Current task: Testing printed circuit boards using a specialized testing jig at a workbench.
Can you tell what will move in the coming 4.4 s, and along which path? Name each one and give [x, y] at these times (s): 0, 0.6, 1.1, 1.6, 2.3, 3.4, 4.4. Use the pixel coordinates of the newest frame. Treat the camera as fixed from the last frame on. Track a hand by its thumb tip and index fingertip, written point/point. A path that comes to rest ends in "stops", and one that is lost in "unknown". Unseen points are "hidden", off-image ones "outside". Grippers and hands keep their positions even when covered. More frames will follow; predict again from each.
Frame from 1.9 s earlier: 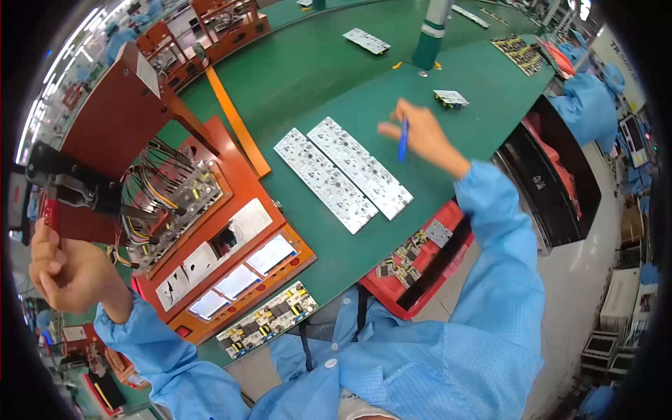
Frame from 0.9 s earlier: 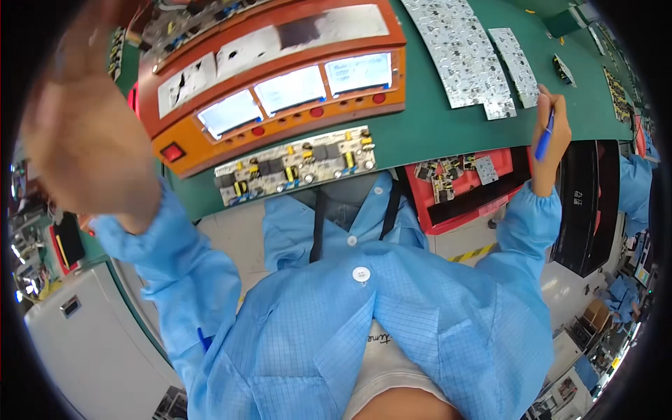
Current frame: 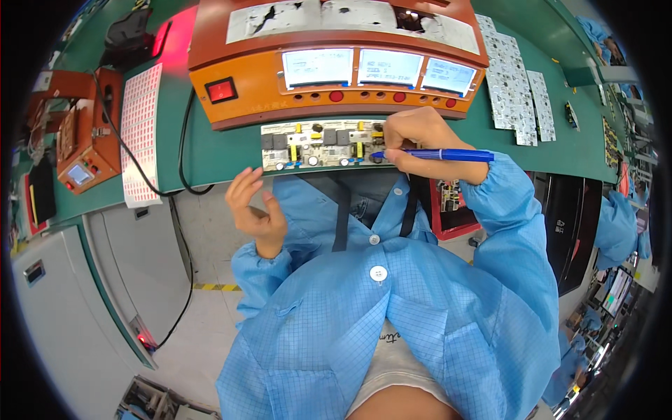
blue ballpoint pen: [439, 154] [378, 151] [314, 146] [465, 132] [510, 188] [505, 191] [507, 193]
long white circuit board panel: [328, 145] [328, 145] [328, 145] [353, 140] [158, 61] [167, 42] [171, 8]
left hand: [265, 189]/[259, 180] [271, 184]/[269, 178] [273, 188]/[265, 182] [292, 171]/[277, 130] [172, 151]/[155, 154] [160, 89]/[159, 114] [161, 39]/[163, 71]
right hand: [390, 157]/[405, 150] [338, 160]/[349, 147] [277, 164]/[292, 153] [419, 113]/[429, 120] [503, 161]/[504, 169] stops

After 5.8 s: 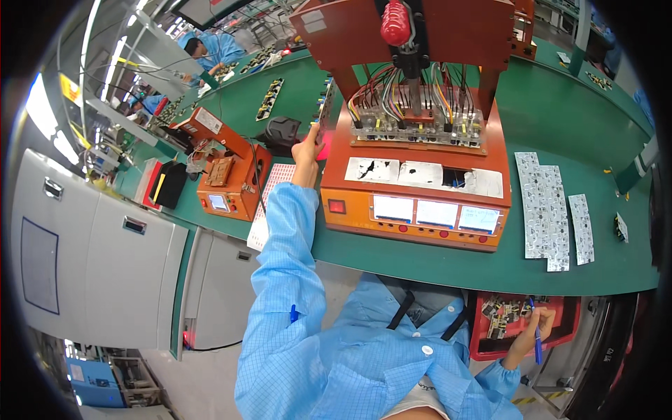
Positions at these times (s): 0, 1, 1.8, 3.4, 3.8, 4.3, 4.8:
blue ballpoint pen: [537, 332] [532, 319] [527, 346] [522, 354] [505, 388] hidden hidden
small white circuit board: hidden hidden hidden [513, 322] [519, 359] [504, 376] [504, 380]
left hand: [316, 123]/[317, 132] [306, 137]/[309, 150] [324, 102]/[332, 103] [431, 303]/[435, 283] [481, 387]/[524, 326] [455, 401]/[502, 320] [448, 401]/[502, 332]
right hand: [538, 308]/[536, 315] [532, 293]/[530, 302] [532, 318]/[531, 322] [505, 343]/[524, 319] [494, 391]/[517, 309] unknown

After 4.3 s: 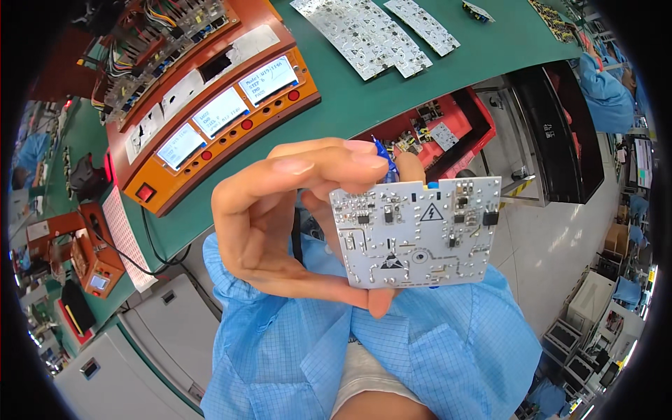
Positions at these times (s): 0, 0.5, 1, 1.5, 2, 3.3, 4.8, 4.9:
blue ballpoint pen: hidden hidden hidden hidden [435, 251] [352, 152] [347, 156] [346, 156]
small white circuit board: [416, 233] [422, 239] [424, 238] [418, 206] [415, 190] [382, 201] stops
left hand: [387, 303]/[291, 154] [381, 304]/[284, 174] [407, 292]/[352, 177] [407, 276]/[314, 112] [390, 287]/[290, 98] [366, 278]/[202, 161] [362, 289]/[195, 174] [364, 287]/[199, 174]

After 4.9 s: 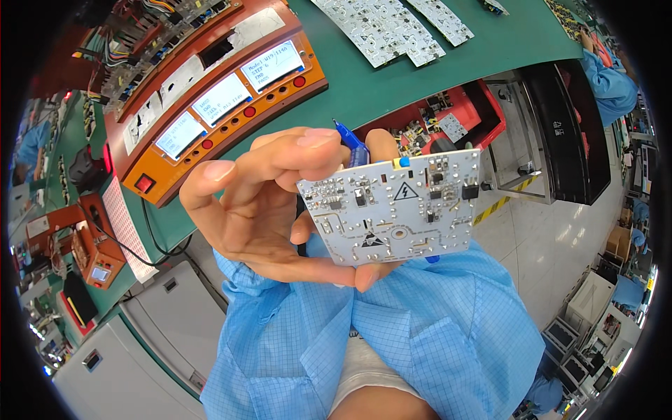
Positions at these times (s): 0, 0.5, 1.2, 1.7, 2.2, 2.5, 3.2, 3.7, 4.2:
blue ballpoint pen: [357, 152] [359, 151] [369, 155] [410, 258] [411, 256] [409, 254] [307, 183] [212, 219] [177, 242]
small white circuit board: [393, 208] [395, 206] [397, 207] [386, 213] [388, 210] [387, 210] [250, 198] [174, 217] [144, 236]
left hand: [371, 290]/[195, 173] [372, 289]/[194, 175] [371, 275]/[220, 162] [366, 285]/[225, 166] [371, 279]/[217, 164] [370, 279]/[223, 166] [223, 236]/[212, 178] [210, 226]/[175, 235] [167, 238]/[148, 243]
right hand: [358, 302]/[343, 190] [373, 293]/[360, 182] [392, 309]/[368, 189] [356, 318]/[333, 200] [351, 313]/[340, 196] [334, 300]/[331, 184] [288, 198]/[287, 167] [202, 225]/[192, 210] [170, 245]/[159, 232]

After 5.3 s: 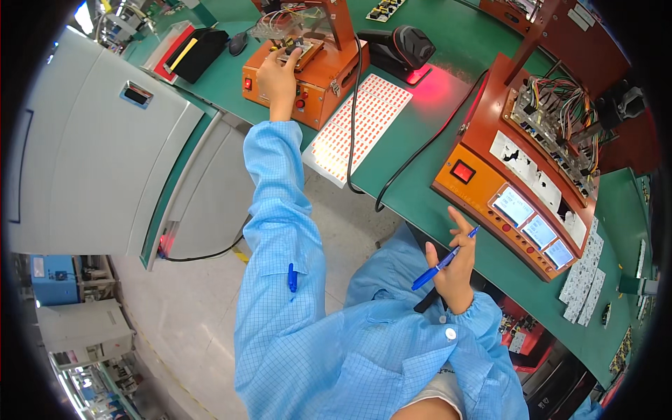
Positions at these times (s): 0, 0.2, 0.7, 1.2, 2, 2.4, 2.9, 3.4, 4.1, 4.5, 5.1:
blue ballpoint pen: [444, 260] [442, 260] [450, 276] [509, 307] [559, 290] [625, 248] hidden hidden [589, 198] [599, 203] [550, 314]
long white circuit board panel: [551, 147] [551, 147] [551, 147] [551, 147] [551, 147] [551, 147] [551, 147] [551, 147] [557, 138] [561, 139] [518, 239]
small test jig's red-handled lever: hidden hidden hidden outside [218, 1] stops
right hand: [429, 243]/[453, 244] [429, 243]/[452, 244] [436, 257]/[460, 258] [509, 284]/[520, 298] [561, 280]/[571, 290] unknown

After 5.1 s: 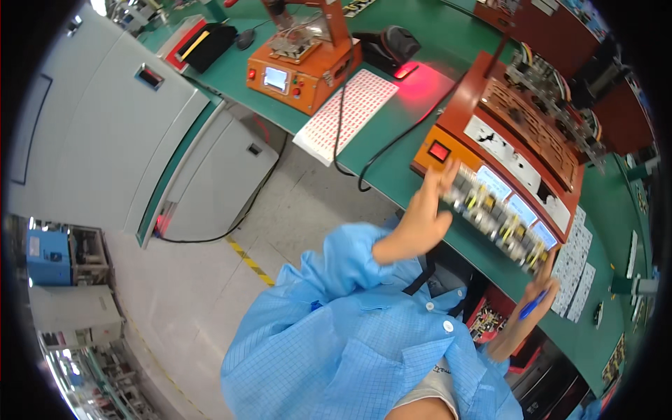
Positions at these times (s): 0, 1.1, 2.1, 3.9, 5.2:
blue ballpoint pen: [536, 301] [569, 323] [545, 251] [605, 151] [492, 222]
long white circuit board panel: [497, 218] [470, 240] stops
long white circuit board panel: [566, 252] [569, 256] [520, 175] [535, 144] [535, 144]
left hand: [445, 208]/[449, 183] [491, 243]/[506, 223] [506, 197]/[519, 172] [403, 211]/[405, 200] [421, 224]/[414, 224]
right hand: [542, 277]/[547, 283] [566, 304]/[562, 310] [552, 227]/[557, 236] unknown

